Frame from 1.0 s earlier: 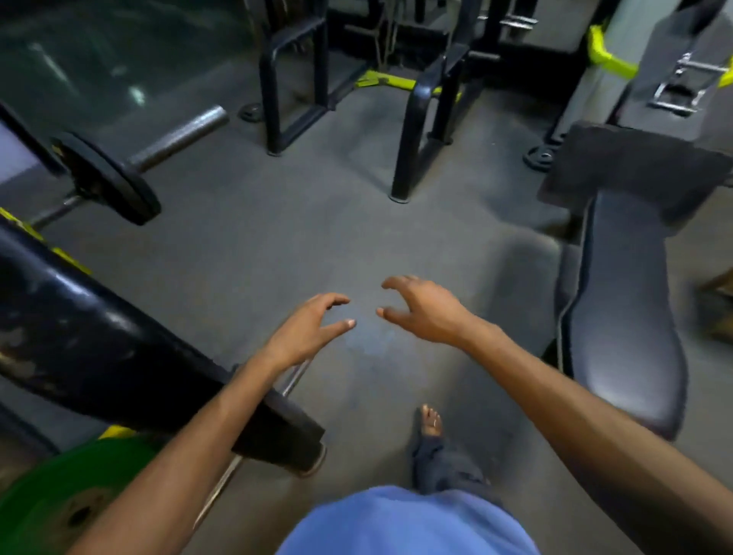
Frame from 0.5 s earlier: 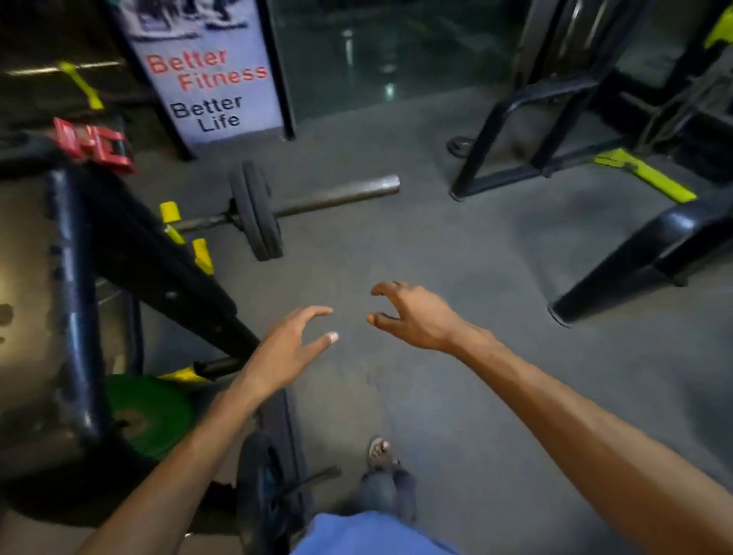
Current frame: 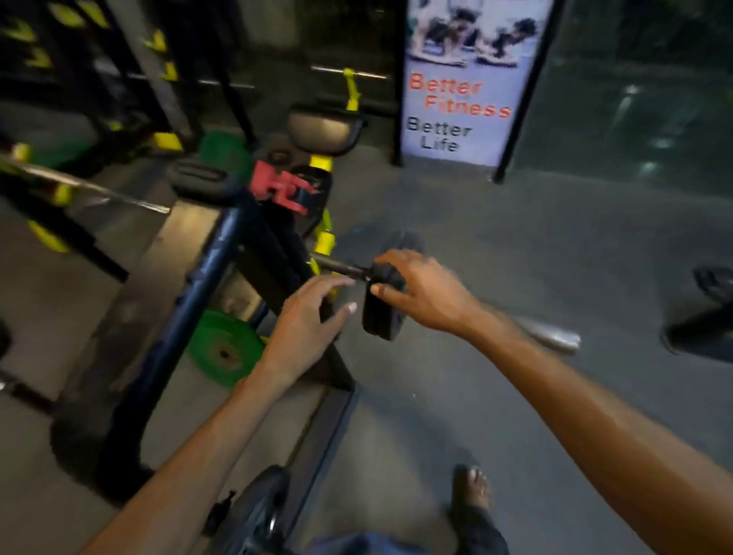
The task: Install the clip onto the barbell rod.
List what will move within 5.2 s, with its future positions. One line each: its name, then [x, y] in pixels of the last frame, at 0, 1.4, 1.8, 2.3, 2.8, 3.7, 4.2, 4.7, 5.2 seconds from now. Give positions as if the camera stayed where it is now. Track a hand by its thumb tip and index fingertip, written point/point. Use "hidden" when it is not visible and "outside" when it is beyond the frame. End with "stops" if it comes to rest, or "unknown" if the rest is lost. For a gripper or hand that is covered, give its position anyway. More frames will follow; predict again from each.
red barbell collar clip: [283, 187] [380, 171] [497, 243] [609, 331] [590, 345] [560, 342] [543, 334] [443, 296] [413, 290]
left hand: [351, 305]/[351, 284] [405, 190]/[387, 173] [526, 260]/[494, 230] [643, 350]/[589, 308] [613, 365]/[572, 337] [582, 365]/[556, 355] [552, 348]/[533, 342] [445, 307]/[444, 313] [409, 298]/[410, 306]
right hand: [375, 288]/[379, 264] [376, 158]/[378, 140] [522, 222]/[510, 215] [635, 311]/[604, 287] [616, 331]/[582, 313] [585, 329]/[558, 304] [569, 316]/[551, 305] [471, 282]/[463, 280] [436, 263]/[418, 282]

